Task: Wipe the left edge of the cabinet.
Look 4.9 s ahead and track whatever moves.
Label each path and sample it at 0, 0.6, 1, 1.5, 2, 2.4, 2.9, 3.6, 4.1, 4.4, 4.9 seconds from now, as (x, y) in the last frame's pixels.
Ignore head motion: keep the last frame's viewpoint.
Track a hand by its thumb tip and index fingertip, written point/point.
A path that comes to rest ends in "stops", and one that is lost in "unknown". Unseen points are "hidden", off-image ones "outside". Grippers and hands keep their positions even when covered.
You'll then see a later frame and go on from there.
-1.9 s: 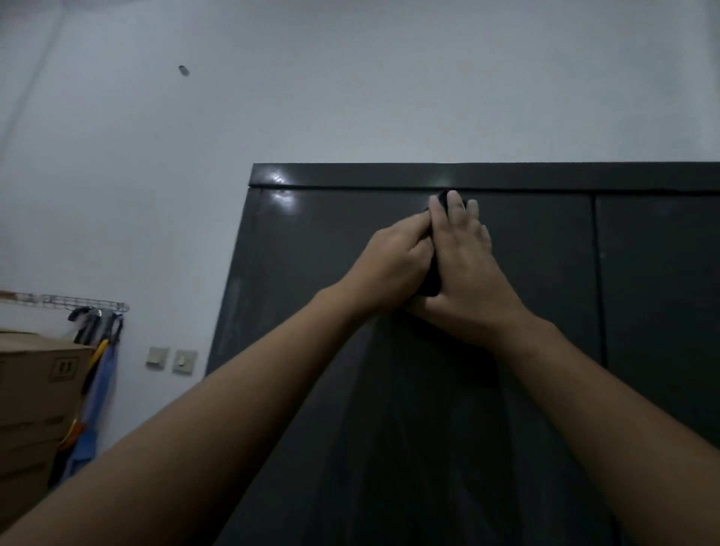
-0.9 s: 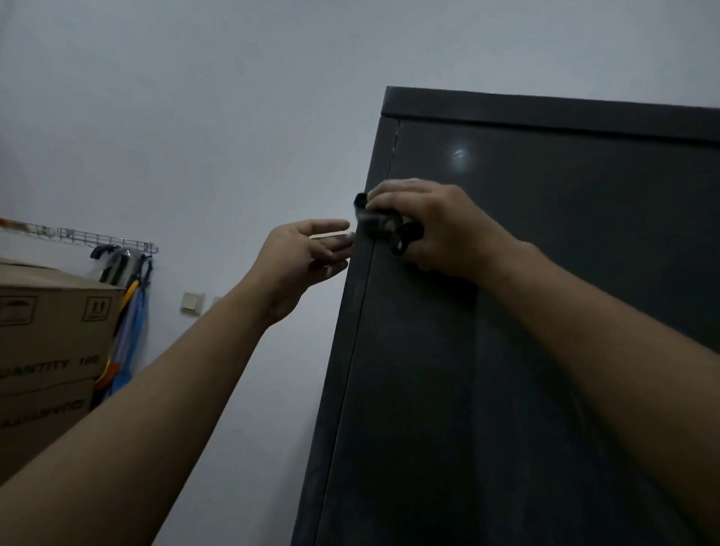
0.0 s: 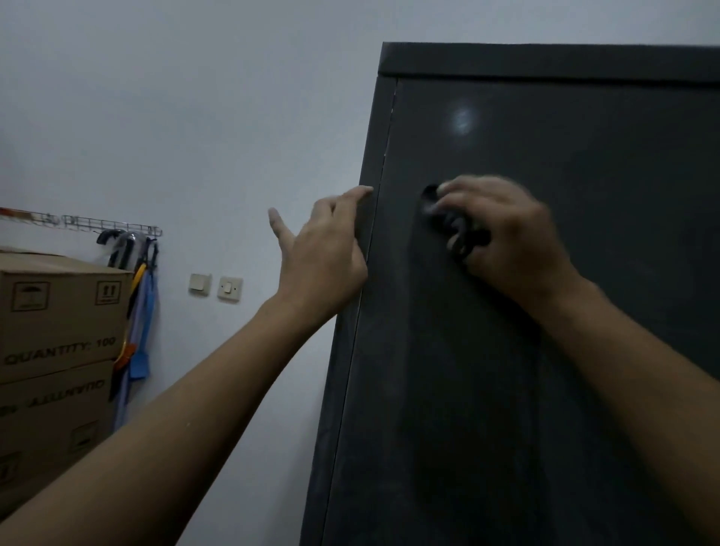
gray and green cleaning cloth: (452, 223) (561, 204) (587, 263) outside (646, 268) outside outside (526, 334) (392, 321) (365, 372) (346, 360)
left hand: (346, 239)/(362, 185) (408, 266)/(426, 233) (472, 262)/(494, 220) (571, 285)/(570, 261) (577, 278)/(588, 240) (549, 295)/(564, 252) (554, 314)/(571, 267) (376, 282)/(400, 245) (341, 290)/(354, 244) (324, 307)/(343, 265) (307, 316)/(326, 294)
right hand: (453, 229)/(442, 206) (570, 215)/(563, 185) (590, 275)/(579, 236) outside (652, 281)/(635, 239) outside outside (538, 346)/(519, 310) (409, 332)/(390, 291) (388, 374)/(349, 355) (365, 360)/(332, 356)

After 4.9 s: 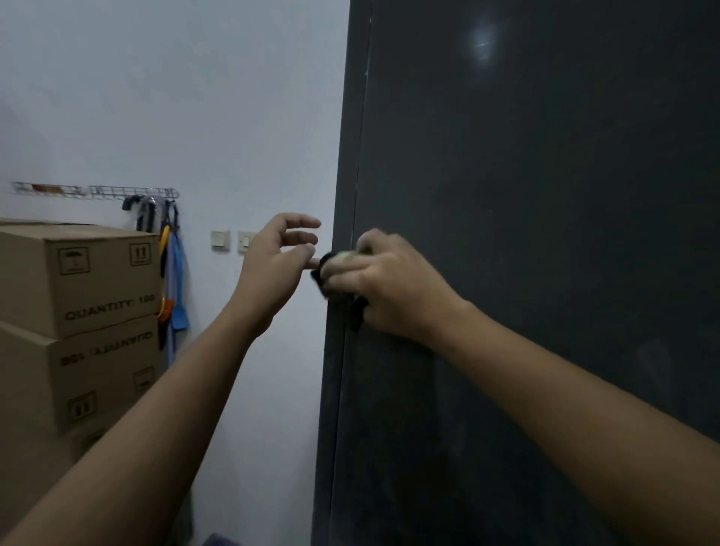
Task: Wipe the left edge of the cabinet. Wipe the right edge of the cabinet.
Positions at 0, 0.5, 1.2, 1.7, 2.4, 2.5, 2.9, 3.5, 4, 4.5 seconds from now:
gray and green cleaning cloth: (341, 286) (360, 301) (591, 302) (662, 315) outside outside outside outside outside outside
left hand: (302, 248)/(318, 225) (337, 267)/(345, 256) (610, 297)/(577, 243) (670, 297)/(658, 247) outside outside outside outside outside outside
right hand: (359, 284)/(328, 283) (380, 319)/(349, 284) outside outside outside outside outside outside outside outside

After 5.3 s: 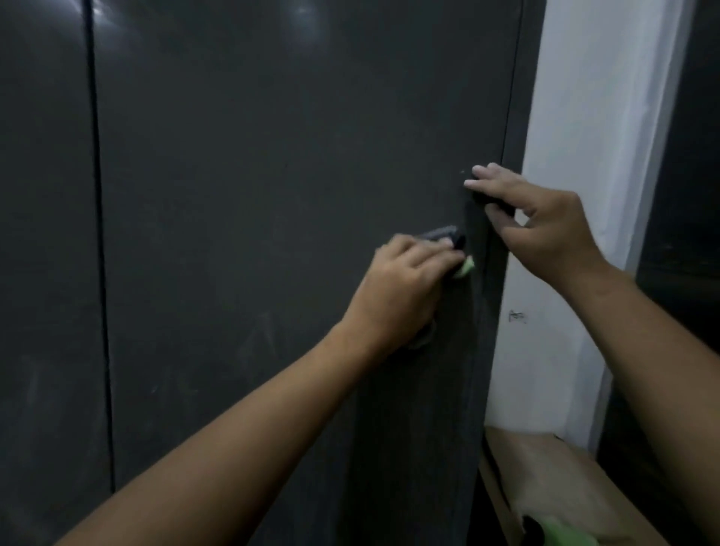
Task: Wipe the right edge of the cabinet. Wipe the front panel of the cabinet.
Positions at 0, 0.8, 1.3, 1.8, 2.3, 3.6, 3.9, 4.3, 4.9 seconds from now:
gray and green cleaning cloth: (435, 270) (481, 273) (485, 173) (468, 371) (435, 297) (251, 347) (293, 271) (279, 255) (187, 325)
left hand: (437, 275)/(454, 255) (493, 282)/(514, 269) (498, 165)/(513, 150) (468, 394)/(491, 377) (441, 304)/(451, 277) (163, 292)/(192, 240) (134, 303)/(164, 241) (124, 311)/(146, 252) (53, 337)/(89, 285)
right hand: (497, 210)/(471, 182) (560, 222)/(537, 209) (506, 231)/(486, 231) (517, 267)/(510, 247) (433, 378)/(472, 284) (264, 353)/(227, 334) (302, 286)/(280, 246) (292, 266)/(262, 228) (205, 328)/(170, 304)

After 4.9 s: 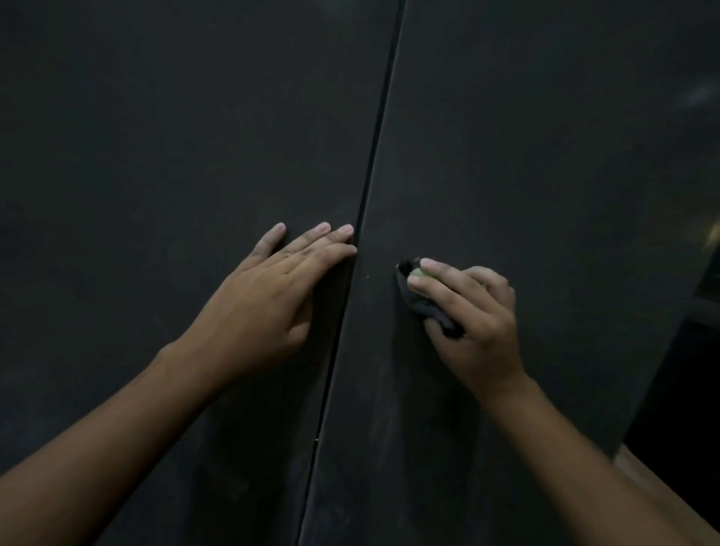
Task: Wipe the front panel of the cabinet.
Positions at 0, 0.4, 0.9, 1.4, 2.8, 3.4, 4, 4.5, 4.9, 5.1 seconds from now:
gray and green cleaning cloth: (425, 297) (384, 289) (311, 276) (239, 284) (166, 203) (65, 209) outside outside outside outside
left hand: (311, 298)/(354, 247) (239, 316)/(286, 272) (179, 317)/(212, 237) (156, 308)/(193, 234) (182, 261)/(140, 177) (92, 243)/(39, 166) outside outside outside outside
right hand: (438, 302)/(414, 274) (396, 298)/(378, 260) (333, 289)/(305, 250) (245, 274)/(208, 255) (242, 297)/(201, 217) (220, 293)/(200, 221) (154, 279)/(134, 205) (1, 270)/outside (17, 271)/outside (19, 269)/outside

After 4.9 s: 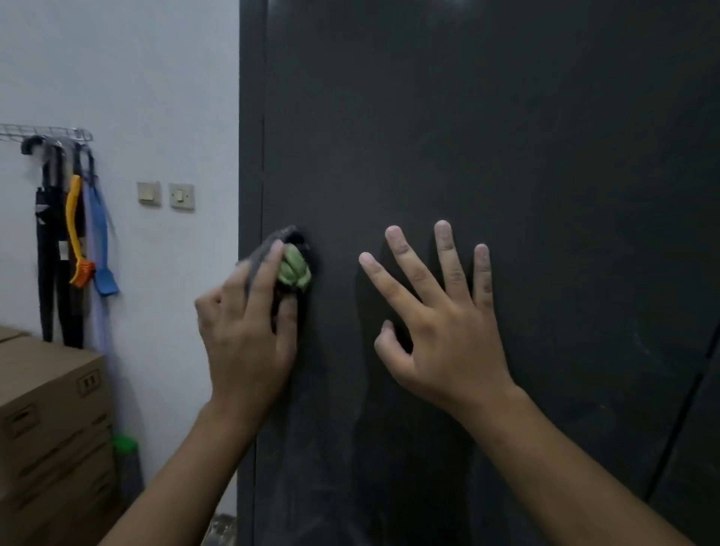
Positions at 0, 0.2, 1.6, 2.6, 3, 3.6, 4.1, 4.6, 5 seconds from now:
gray and green cleaning cloth: (281, 268) (289, 301) (301, 457) (404, 337) (358, 279) (541, 246) (629, 250) (674, 234) (619, 368)
left hand: (287, 294)/(270, 244) (298, 326)/(282, 278) (307, 472)/(301, 431) (410, 353)/(392, 308) (366, 285)/(344, 239) (534, 267)/(552, 223) (621, 278)/(656, 241) (689, 263)/(718, 215) (672, 406)/outside
right hand: (388, 322)/(374, 251) (388, 320)/(374, 252) (390, 330)/(362, 271) (553, 359)/(530, 316) (561, 367)/(532, 329) (556, 346)/(565, 274) (693, 330)/(693, 269) outside outside/(719, 355)

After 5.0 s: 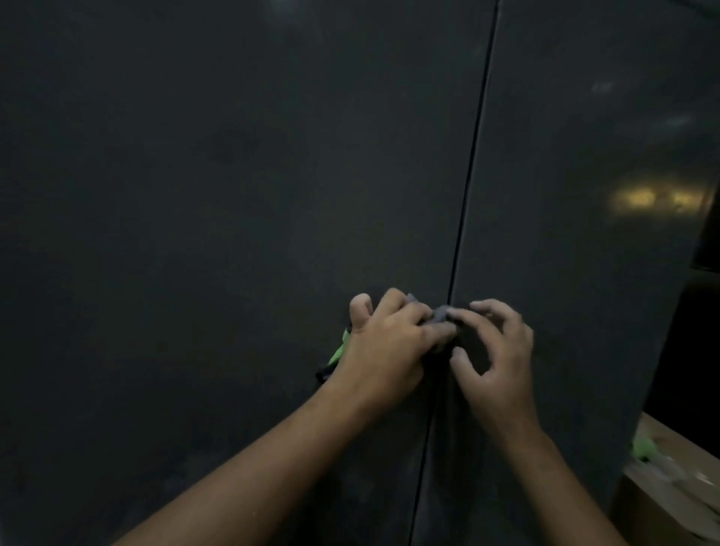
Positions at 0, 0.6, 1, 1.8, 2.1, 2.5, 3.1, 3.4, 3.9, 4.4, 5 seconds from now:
gray and green cleaning cloth: (396, 328) (378, 274) (265, 334) (399, 234) (408, 267) (538, 204) (525, 181) (511, 320) (624, 259) (668, 280) (595, 253)
left hand: (427, 347)/(454, 325) (309, 305)/(331, 282) (163, 291)/(188, 274) (212, 323)/(216, 274) (327, 340)/(345, 276) (424, 297)/(430, 232) (446, 315)/(466, 244) (471, 285)/(481, 237) (522, 292)/(522, 241) (526, 292)/(529, 241) (529, 295)/(533, 246)
right hand: (457, 350)/(450, 305) (359, 291)/(396, 229) (265, 321)/(232, 312) (406, 236)/(382, 213) (417, 273)/(398, 251) (536, 216)/(531, 176) (532, 194)/(524, 155) (510, 327)/(496, 308) (617, 273)/(629, 238) (659, 291)/(678, 258) (591, 270)/(598, 232)

